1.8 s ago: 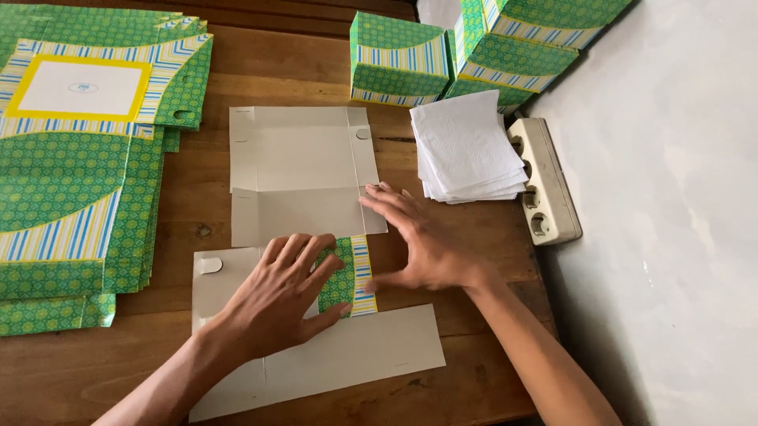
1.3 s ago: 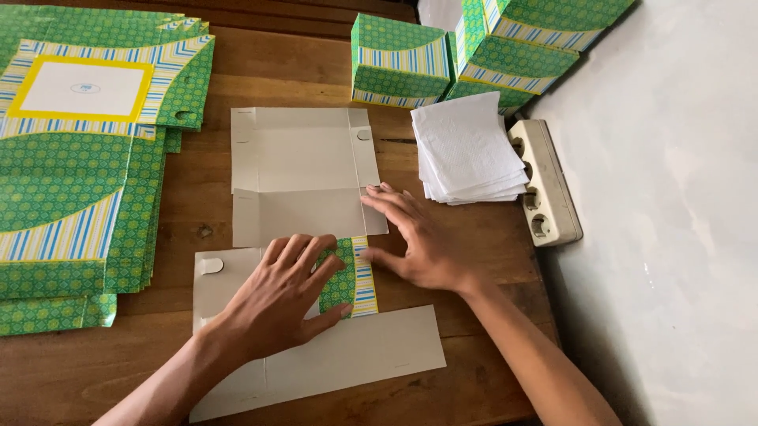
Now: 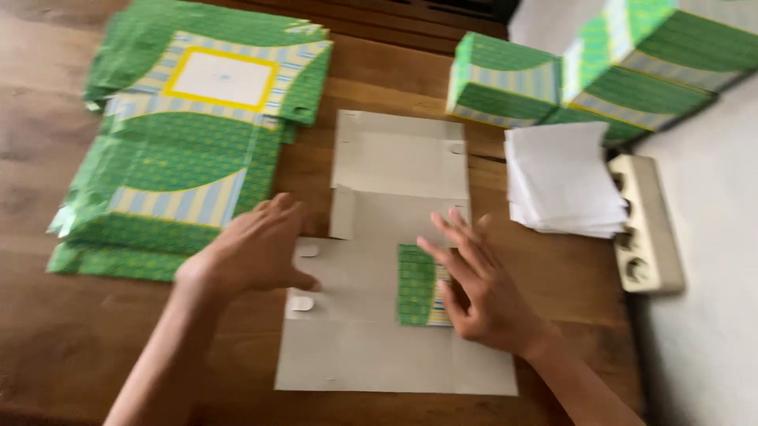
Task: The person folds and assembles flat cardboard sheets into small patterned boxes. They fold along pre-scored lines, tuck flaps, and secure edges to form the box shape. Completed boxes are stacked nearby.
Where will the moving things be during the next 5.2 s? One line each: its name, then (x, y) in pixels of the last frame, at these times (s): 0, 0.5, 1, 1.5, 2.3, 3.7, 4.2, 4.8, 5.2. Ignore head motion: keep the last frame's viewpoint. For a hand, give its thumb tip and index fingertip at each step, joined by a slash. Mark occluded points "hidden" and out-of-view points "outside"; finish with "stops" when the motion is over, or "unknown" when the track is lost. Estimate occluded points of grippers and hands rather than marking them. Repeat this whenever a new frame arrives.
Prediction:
left hand: (317, 295)/(299, 236) (348, 261)/(330, 220) (373, 261)/(380, 241) (355, 240)/(353, 232) (356, 301)/(362, 222) (350, 331)/(367, 230) (355, 296)/(361, 229) (354, 257)/(352, 218) (354, 245)/(349, 225)
right hand: (444, 280)/(417, 241) (442, 287)/(398, 267) (451, 288)/(410, 252) (449, 294)/(391, 278) (453, 293)/(391, 277) (392, 337)/(369, 296) stops

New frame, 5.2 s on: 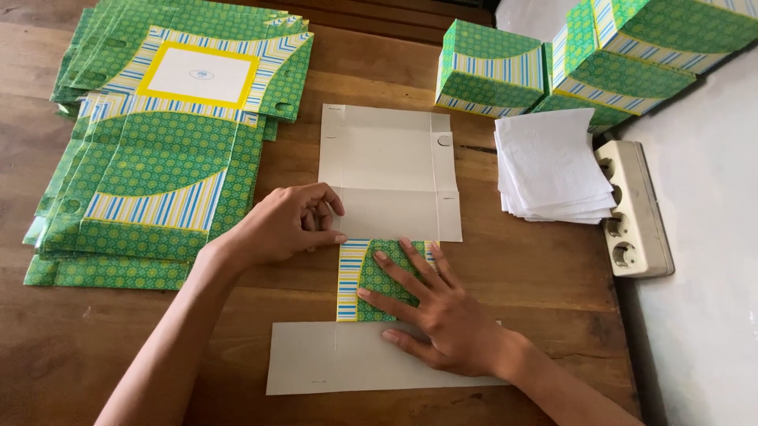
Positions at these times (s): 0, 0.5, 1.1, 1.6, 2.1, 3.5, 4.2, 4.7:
green patterned cardboard box blank: (390, 239) (387, 239) (389, 240) (393, 272) (407, 272) (395, 240) (395, 233) (395, 231)
left hand: (342, 242)/(336, 222) (348, 304)/(353, 214) (353, 270)/(360, 230) (345, 233)/(346, 227) (347, 229)/(326, 242) (359, 257)/(323, 282) (424, 345)/(444, 274) (429, 365)/(446, 260)
right hand: (386, 335)/(360, 293) (383, 333)/(359, 294) (386, 334)/(369, 281) (372, 268)/(386, 245) (352, 307)/(382, 286) (455, 260)/(453, 237) (490, 235)/(482, 215) (436, 281)/(429, 266)

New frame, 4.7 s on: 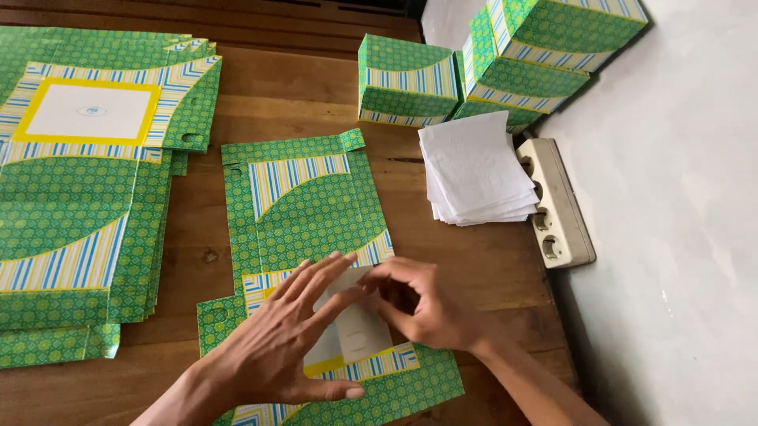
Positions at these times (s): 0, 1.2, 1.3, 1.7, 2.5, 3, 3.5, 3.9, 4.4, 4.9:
left hand: (364, 397)/(372, 283) (360, 347)/(348, 300) (360, 347)/(348, 300) (360, 347)/(349, 299) (359, 350)/(348, 301) (359, 346)/(349, 300) (358, 347)/(348, 300) (328, 351)/(335, 294) (243, 369)/(223, 284) (264, 293)/(259, 273)
right hand: (366, 306)/(358, 291) (386, 348)/(371, 259) (383, 345)/(371, 258) (370, 289)/(375, 257) (379, 329)/(370, 257) (373, 268)/(376, 256) (372, 296)/(371, 257) (384, 348)/(364, 258) (367, 290)/(348, 277) (383, 327)/(320, 303)

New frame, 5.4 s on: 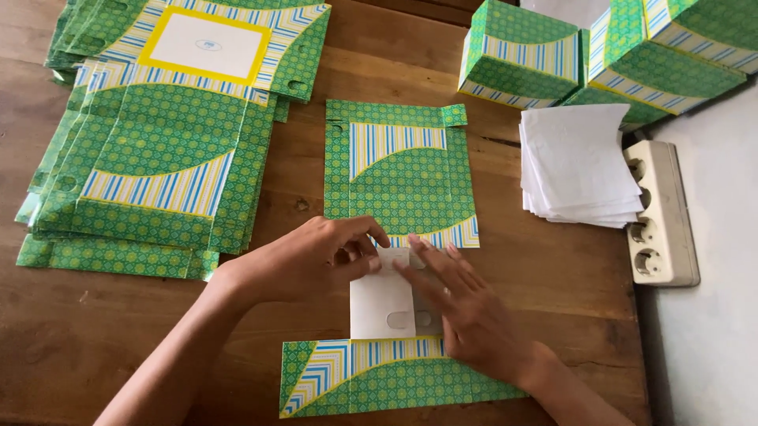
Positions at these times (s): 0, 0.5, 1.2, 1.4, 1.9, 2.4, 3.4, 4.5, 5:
left hand: (379, 265)/(384, 253) (353, 258)/(354, 242) (354, 341)/(371, 238) (362, 335)/(375, 233) (353, 267)/(360, 234) (350, 330)/(372, 233) (354, 280)/(367, 232) (360, 284)/(374, 238) (358, 311)/(376, 231)
right hand: (453, 300)/(400, 262) (440, 300)/(391, 282) (439, 300)/(392, 281) (439, 298)/(390, 282) (440, 303)/(392, 284) (439, 301)/(392, 284) (441, 304)/(392, 284) (447, 290)/(417, 260) (434, 305)/(425, 263)

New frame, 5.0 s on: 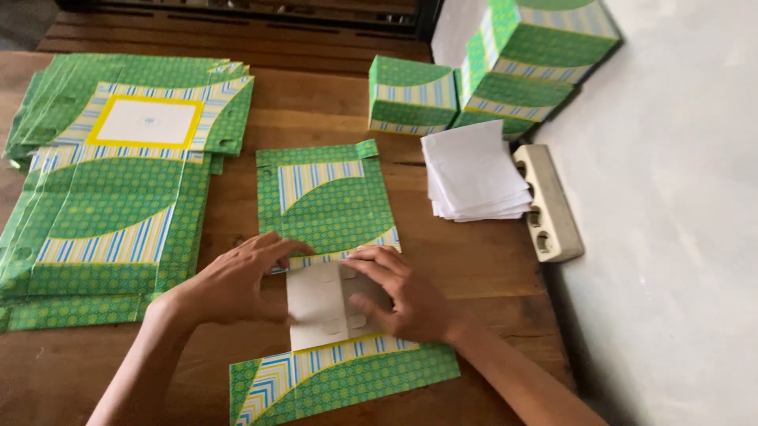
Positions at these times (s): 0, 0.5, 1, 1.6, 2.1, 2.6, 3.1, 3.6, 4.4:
green patterned cardboard box blank: (332, 253) (334, 267) (319, 266) (294, 224) (362, 325) (398, 368) (391, 369) (389, 367) (354, 367)
left hand: (295, 321)/(307, 251) (293, 315)/(289, 277) (235, 321)/(221, 281) (197, 251)/(211, 245) outside (313, 383)/(313, 400) (349, 362)/(345, 354) (376, 391)/(367, 314) (373, 373)/(370, 320)
right hand: (353, 300)/(343, 267) (376, 329)/(352, 265) (427, 284)/(403, 238) (390, 277)/(375, 278) (431, 250)/(407, 243) (394, 283)/(382, 259) (407, 260)/(400, 247) (414, 260)/(416, 235) (386, 278)/(386, 238)

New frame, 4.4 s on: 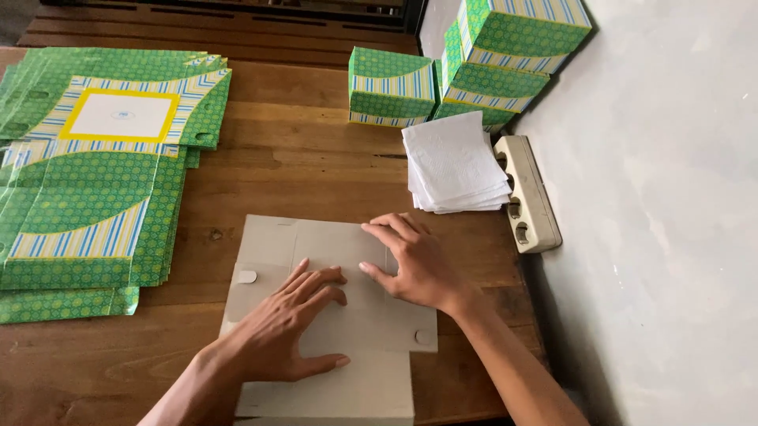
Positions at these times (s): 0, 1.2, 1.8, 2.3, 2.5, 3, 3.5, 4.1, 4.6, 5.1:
green patterned cardboard box blank: (329, 355) (305, 319) (314, 308) (313, 300) stops
left hand: (348, 360)/(345, 308) (362, 288)/(371, 247) (394, 334)/(387, 264) (402, 326)/(399, 268) (407, 325)/(397, 267) stops
right hand: (363, 267)/(364, 228) (375, 304)/(389, 300) (393, 288)/(397, 287) (422, 257)/(426, 247) (416, 312)/(431, 270) (418, 329)/(439, 308) (418, 260)/(449, 265) (418, 278)/(447, 278) (415, 362)/(447, 337) (417, 302)/(445, 291)

